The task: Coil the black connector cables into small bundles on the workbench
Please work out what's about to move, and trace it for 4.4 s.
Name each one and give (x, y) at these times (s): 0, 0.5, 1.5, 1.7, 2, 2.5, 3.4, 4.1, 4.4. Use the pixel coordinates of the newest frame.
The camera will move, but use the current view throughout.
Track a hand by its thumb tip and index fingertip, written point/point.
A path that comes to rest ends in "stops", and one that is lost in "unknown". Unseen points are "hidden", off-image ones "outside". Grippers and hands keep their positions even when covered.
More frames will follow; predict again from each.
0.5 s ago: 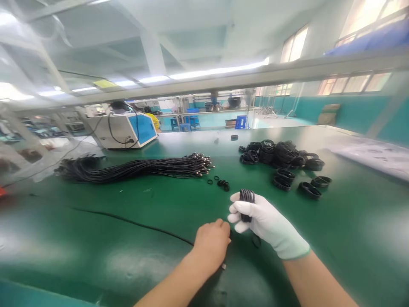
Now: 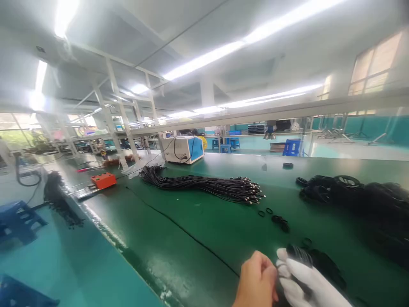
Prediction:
black connector cable: (300, 263) (292, 276) (298, 287) (306, 281) (301, 283) (280, 269) (272, 274) (269, 268) (271, 263)
left hand: (278, 263)/(273, 273) outside (262, 284)/(271, 301) (270, 279)/(271, 271) (286, 271)/(281, 259) (270, 263)/(276, 262) (255, 258)/(273, 254) (258, 264)/(267, 248) (263, 259)/(269, 243)
right hand: (287, 259)/(279, 258) (286, 290)/(277, 279) outside/(276, 277) outside/(286, 271) outside/(280, 272) (276, 279)/(270, 243) (274, 293)/(258, 260) (274, 262)/(259, 265) (269, 273)/(259, 261)

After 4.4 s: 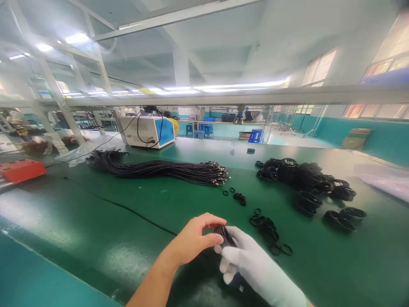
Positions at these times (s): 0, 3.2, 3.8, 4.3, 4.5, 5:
black connector cable: (131, 211) (234, 262) (239, 276) (244, 249) (237, 261) (242, 265)
left hand: (219, 237)/(226, 222) (224, 241)/(225, 247) (226, 263)/(222, 261) (202, 259)/(204, 267) (218, 274)/(214, 284) unknown
right hand: (223, 249)/(216, 238) (231, 269)/(208, 271) (232, 268)/(212, 274) (242, 233)/(227, 226) (230, 250)/(217, 243) (237, 254)/(224, 249)

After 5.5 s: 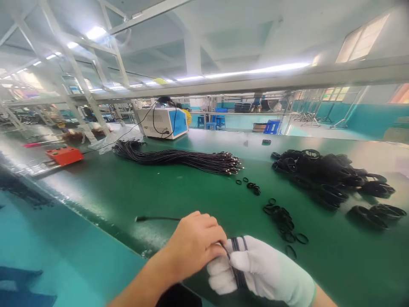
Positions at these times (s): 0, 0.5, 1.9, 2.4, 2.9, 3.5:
black connector cable: (238, 260) (242, 242) (243, 263) (222, 256) (235, 278) (242, 256)
left hand: (227, 250)/(224, 251) (217, 237)/(224, 245) (238, 245)/(235, 239) unknown
right hand: (233, 262)/(219, 258) (243, 227)/(231, 221) (235, 249)/(221, 256) (244, 269)/(219, 256) outside (247, 231)/(208, 276)

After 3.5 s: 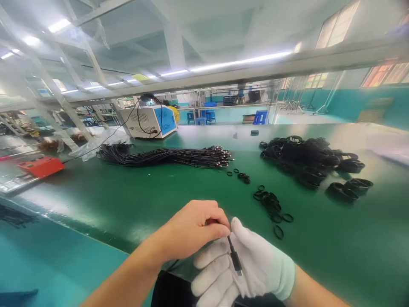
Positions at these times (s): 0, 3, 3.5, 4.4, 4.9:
black connector cable: (230, 243) (219, 230) (213, 266) (214, 276) (217, 236)
right hand: (233, 219)/(199, 266) (217, 217)/(209, 215) (214, 281)/(211, 261) (211, 279)/(208, 267) (210, 225)/(203, 218)

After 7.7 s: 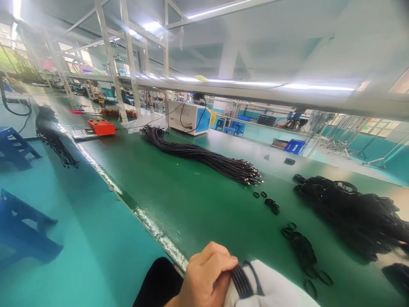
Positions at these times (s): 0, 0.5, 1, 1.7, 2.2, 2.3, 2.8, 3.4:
black connector cable: (243, 281) (258, 299) (241, 286) (245, 258) (249, 258) (247, 259) (244, 259) (249, 254)
left hand: (225, 265)/(239, 268) (246, 281)/(266, 276) (234, 256)/(253, 266) (231, 239)/(253, 248) (235, 236)/(240, 241) (232, 236)/(237, 240) (233, 241)/(235, 240) (233, 247)/(239, 239)
right hand: outside/(223, 303) outside (274, 285)/(249, 249) (236, 288)/(223, 248) (246, 260)/(228, 249) (243, 259)/(228, 251) (237, 259)/(229, 261) (242, 256)/(231, 250)

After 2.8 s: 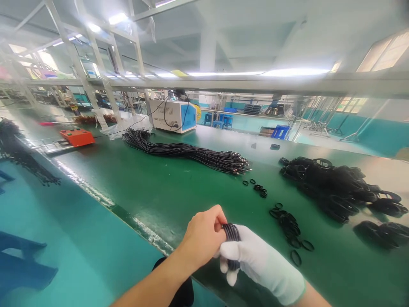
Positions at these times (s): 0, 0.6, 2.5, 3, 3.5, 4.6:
black connector cable: (233, 246) (237, 240) (254, 220) (251, 222) (243, 235) (259, 228)
left hand: (223, 232)/(224, 230) (223, 237)/(228, 228) (241, 213)/(235, 224) (225, 242)/(232, 246) (246, 260)/(245, 232) (240, 211)/(242, 203)
right hand: (224, 248)/(218, 251) (230, 243)/(220, 240) (248, 216)/(243, 209) (246, 234)/(241, 217) (232, 246)/(227, 214) (257, 240)/(240, 214)

